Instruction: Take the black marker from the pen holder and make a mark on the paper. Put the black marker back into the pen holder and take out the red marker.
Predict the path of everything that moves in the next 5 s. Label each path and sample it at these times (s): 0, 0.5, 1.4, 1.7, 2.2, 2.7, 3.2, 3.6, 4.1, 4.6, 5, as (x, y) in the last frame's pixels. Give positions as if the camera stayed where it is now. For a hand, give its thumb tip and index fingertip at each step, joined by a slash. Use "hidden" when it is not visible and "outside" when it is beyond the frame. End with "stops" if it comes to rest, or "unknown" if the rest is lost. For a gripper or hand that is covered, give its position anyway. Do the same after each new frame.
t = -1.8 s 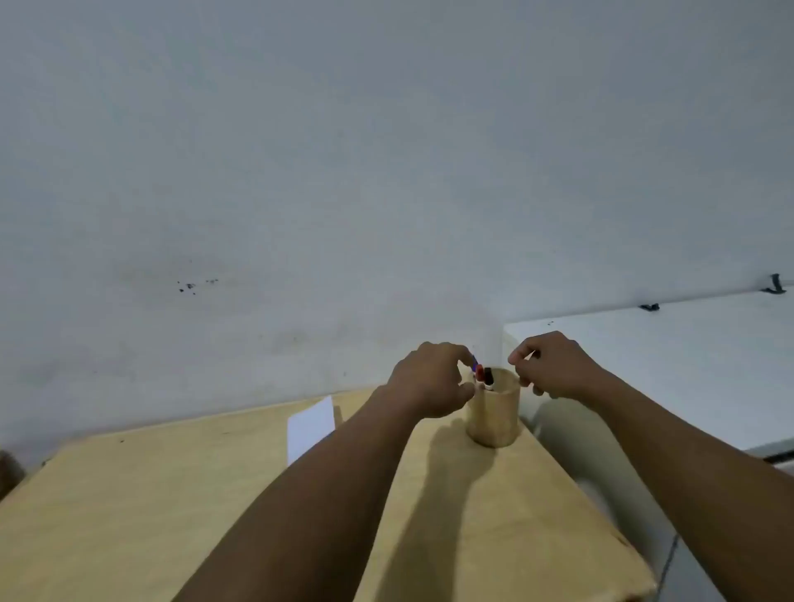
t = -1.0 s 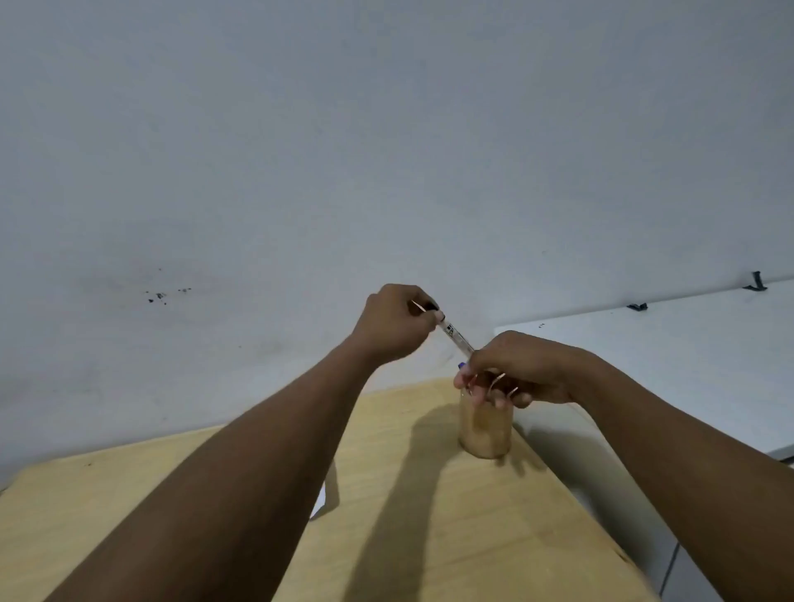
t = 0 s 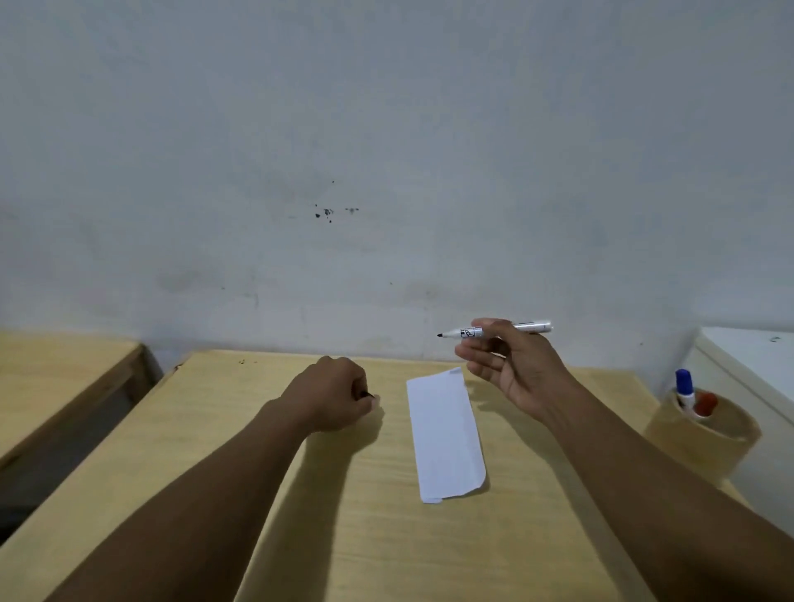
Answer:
black marker: (496, 329) (468, 339) (448, 363) (446, 363) (457, 359) (477, 332) (541, 336) (599, 335) (695, 367) (698, 402) (698, 409)
red marker: (703, 408) (703, 408) (703, 408) (703, 408) (703, 408) (703, 408) (703, 408) (703, 408) (703, 408) (703, 408) (734, 426)
black marker cap: (370, 396) (375, 400) (379, 401) (379, 401) (379, 400) (414, 367) (457, 326) (540, 320) (610, 347) (680, 375) (695, 398)
left hand: (373, 400)/(360, 403) (384, 406)/(379, 392) (422, 420)/(403, 376) (421, 421)/(401, 374) (423, 417)/(400, 375) (386, 386)/(382, 386) (465, 309)/(466, 331) (560, 307)/(552, 326) (704, 311)/(678, 326) (737, 391)/(714, 386) (750, 417)/(761, 404)
right hand: (477, 324)/(471, 328) (441, 339)/(437, 343) (418, 371)/(422, 375) (417, 368)/(421, 374) (426, 362)/(428, 371) (444, 335)/(445, 338) (519, 329)/(510, 332) (582, 322)/(571, 325) (685, 466)/(664, 459) (749, 478)/(720, 476) (762, 480)/(729, 475)

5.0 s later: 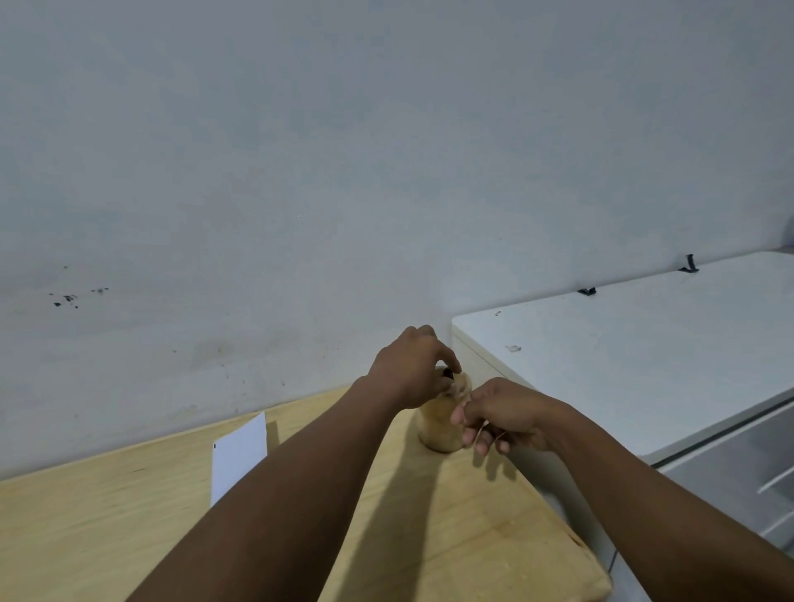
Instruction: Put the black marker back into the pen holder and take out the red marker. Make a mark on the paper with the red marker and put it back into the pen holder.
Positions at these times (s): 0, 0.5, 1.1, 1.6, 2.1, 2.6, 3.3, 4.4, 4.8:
red marker: (458, 387) (437, 379) (410, 363) (386, 349) (261, 361) (253, 384) (253, 414) (250, 405) (259, 374)
red marker cap: hidden hidden hidden (364, 330) (181, 384) (181, 425) (180, 476) (177, 476) (154, 462)
white paper: (238, 457) (238, 457) (238, 457) (238, 457) (238, 457) (238, 457) (230, 495) (251, 500) (251, 500)
left hand: (452, 379)/(460, 367) (427, 361)/(429, 324) (417, 376)/(426, 366) (360, 318)/(358, 327) (168, 370)/(178, 402) (184, 468)/(178, 479) (213, 474)/(204, 442) (210, 476)/(206, 451) (180, 462)/(179, 464)
right hand: (470, 421)/(457, 425) (446, 417)/(434, 416) (445, 420)/(430, 419) (370, 366)/(373, 386) (243, 354)/(238, 363) (220, 400)/(227, 400) (227, 424)/(225, 428) (228, 419)/(227, 428) (236, 385)/(239, 385)

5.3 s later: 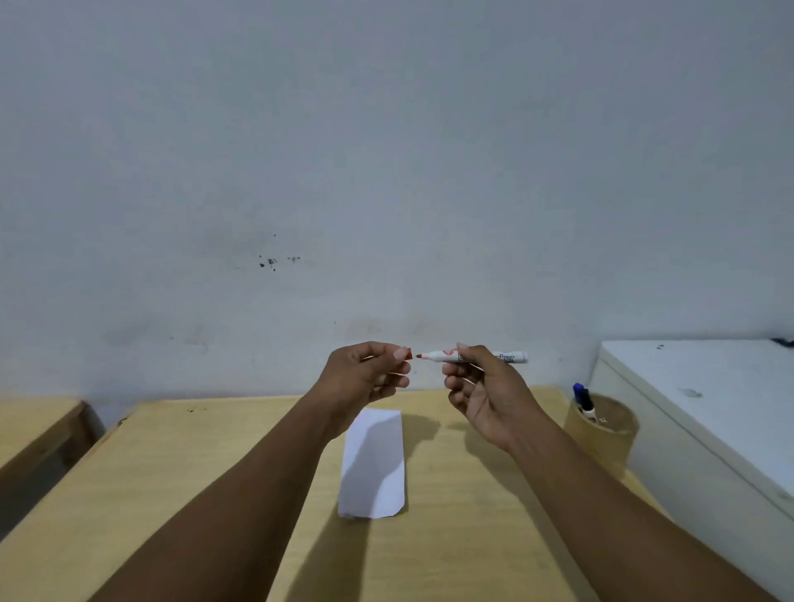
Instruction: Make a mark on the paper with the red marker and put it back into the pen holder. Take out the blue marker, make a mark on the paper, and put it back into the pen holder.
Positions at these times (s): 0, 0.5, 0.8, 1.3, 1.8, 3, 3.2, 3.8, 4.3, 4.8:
red marker: (473, 356) (555, 358) (593, 355) (603, 400) (616, 418) stops
blue marker: (579, 396) (579, 396) (579, 396) (584, 397) (588, 399) (476, 344) (436, 358) (407, 369) (394, 386) (390, 394)
red marker cap: (406, 355) (482, 369) (527, 377) (601, 390) (617, 411) stops
blue marker cap: (578, 392) (578, 392) (578, 392) hidden hidden (449, 331) (393, 353) (321, 427) (332, 431) (333, 432)
left hand: (405, 351)/(406, 357) (501, 339)/(494, 348) (556, 327)/(547, 329) (587, 382)/(589, 364) (589, 396)/(578, 386) (438, 327)/(439, 334) (385, 358)/(388, 353) (326, 432)/(330, 434) (358, 429)/(345, 412) (360, 436)/(347, 411)
right hand: (454, 349)/(447, 357) (529, 339)/(515, 352) (546, 393)/(533, 388) (595, 422)/(581, 423) (572, 438)/(557, 435) (485, 349)/(466, 346) (426, 341)/(420, 352) (377, 378)/(382, 379) (371, 395)/(368, 398) (369, 403)/(368, 406)

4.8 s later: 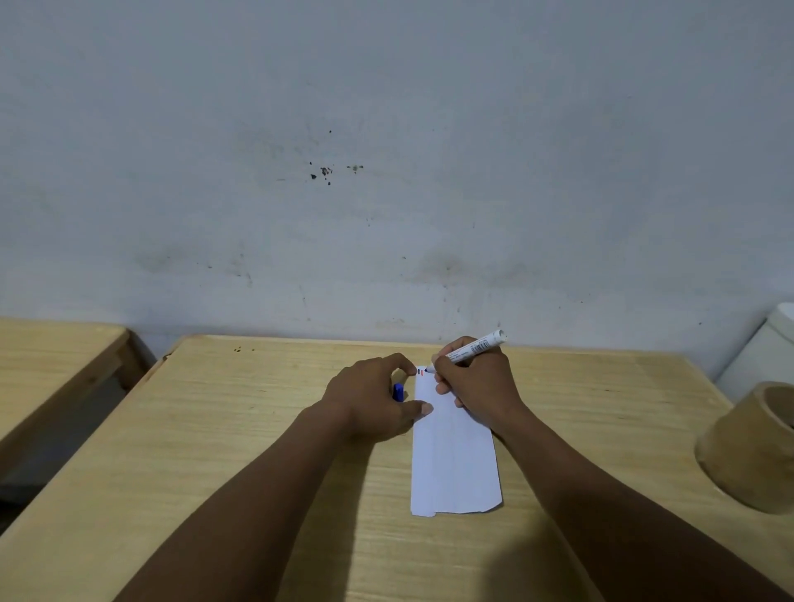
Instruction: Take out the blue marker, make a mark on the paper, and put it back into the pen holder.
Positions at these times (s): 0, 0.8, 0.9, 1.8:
blue marker: (468, 351) (528, 325) (558, 332) (686, 321)
blue marker cap: (398, 391) (424, 345) (447, 319) (612, 313)
left hand: (432, 402)/(414, 366) (416, 339)/(416, 349) (438, 314)/(441, 324) (590, 298)/(591, 313)
right hand: (442, 360)/(440, 363) (497, 316)/(493, 321) (528, 325)/(519, 327) (695, 318)/(661, 336)

